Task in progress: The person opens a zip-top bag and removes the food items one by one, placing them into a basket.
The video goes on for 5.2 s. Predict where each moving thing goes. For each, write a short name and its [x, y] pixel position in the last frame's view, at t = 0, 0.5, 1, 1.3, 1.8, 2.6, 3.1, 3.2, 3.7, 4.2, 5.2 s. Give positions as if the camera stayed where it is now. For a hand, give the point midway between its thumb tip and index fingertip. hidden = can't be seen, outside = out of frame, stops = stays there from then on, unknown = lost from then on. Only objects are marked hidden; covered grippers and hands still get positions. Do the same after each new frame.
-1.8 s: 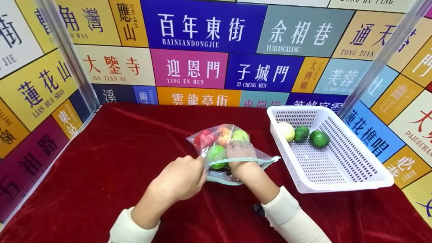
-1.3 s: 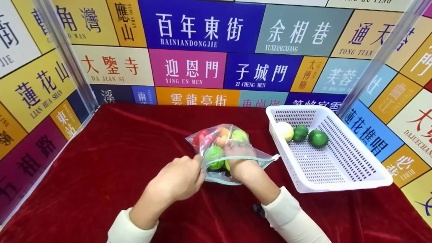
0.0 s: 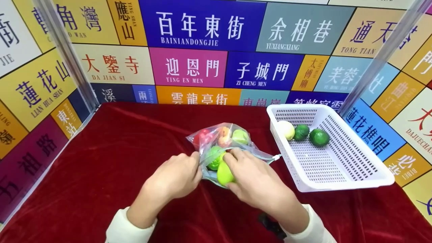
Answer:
smooth green pear: [231, 171] [244, 171] [261, 167] [277, 144] [298, 115] [298, 142] [298, 145] [297, 145] [299, 149] stops
right hand: [230, 170] [244, 169] [261, 164] [276, 144] [299, 113] [297, 140] [296, 143] [295, 143] [295, 146] [293, 147] [284, 116]

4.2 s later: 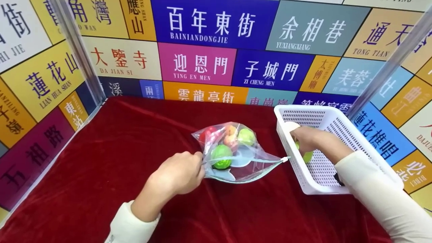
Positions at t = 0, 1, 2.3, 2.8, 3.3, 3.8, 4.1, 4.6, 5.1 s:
bumpy green fruit: [221, 157] [221, 157] [221, 157] [221, 159] [221, 160] [222, 162] [224, 163] [228, 169] [237, 170]
right hand: [300, 149] [294, 117] [229, 161] [224, 157] [225, 155] [226, 158] [230, 164] [234, 167] [240, 168]

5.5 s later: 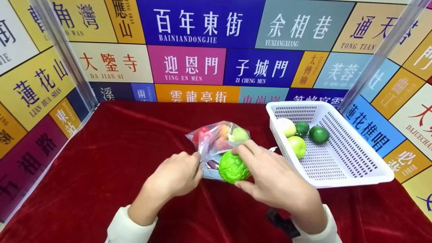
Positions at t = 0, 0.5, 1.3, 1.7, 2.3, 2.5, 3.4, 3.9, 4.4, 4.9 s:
bumpy green fruit: [235, 167] [253, 140] [297, 94] [312, 113] [314, 133] [314, 133] [310, 141] stops
right hand: [238, 165] [253, 136] [300, 93] [317, 109] [318, 127] [318, 130] [314, 137] [314, 133] [298, 105] [285, 95]

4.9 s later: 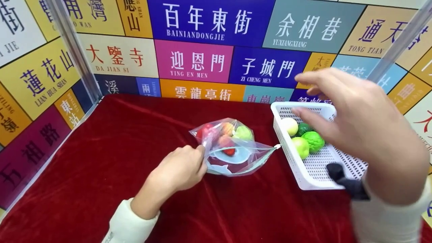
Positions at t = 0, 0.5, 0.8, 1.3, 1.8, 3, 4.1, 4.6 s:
small red-orange fruit: [227, 145] [227, 145] [227, 145] [227, 145] hidden [230, 156] [260, 157] [310, 123]
right hand: [295, 95] [248, 156] [237, 160] [231, 159] [228, 151] [235, 160] [255, 155] [308, 120]

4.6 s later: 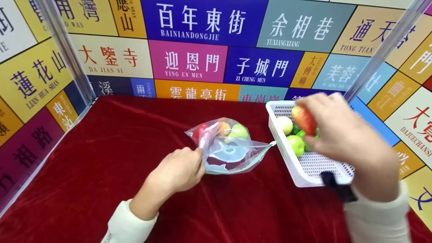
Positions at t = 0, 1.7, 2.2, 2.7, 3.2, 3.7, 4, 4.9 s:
small red-orange fruit: [304, 120] [327, 145] [325, 148] stops
left hand: [205, 160] [203, 161] [202, 160] [202, 160] [204, 160] [206, 158] [206, 157] [203, 151]
right hand: [303, 117] [332, 142] unknown

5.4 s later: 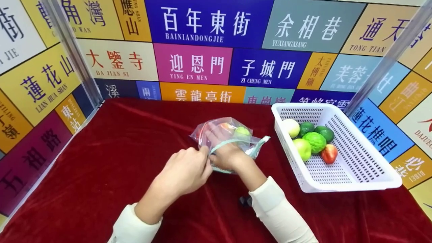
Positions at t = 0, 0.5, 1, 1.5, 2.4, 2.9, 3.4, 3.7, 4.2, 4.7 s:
clear zip-top bag: [226, 143] [227, 144] [229, 146] [231, 146] [226, 147] [226, 149] [228, 151] [229, 152] stops
red bell pepper: [207, 134] [209, 137] [212, 140] [221, 155] [228, 166] [233, 169] [248, 171] [271, 157] [309, 133] [320, 149]
right hand: [212, 141] [214, 140] [219, 140] [222, 148] [231, 158] [234, 161] [251, 164] [274, 151] [308, 130] [319, 145]

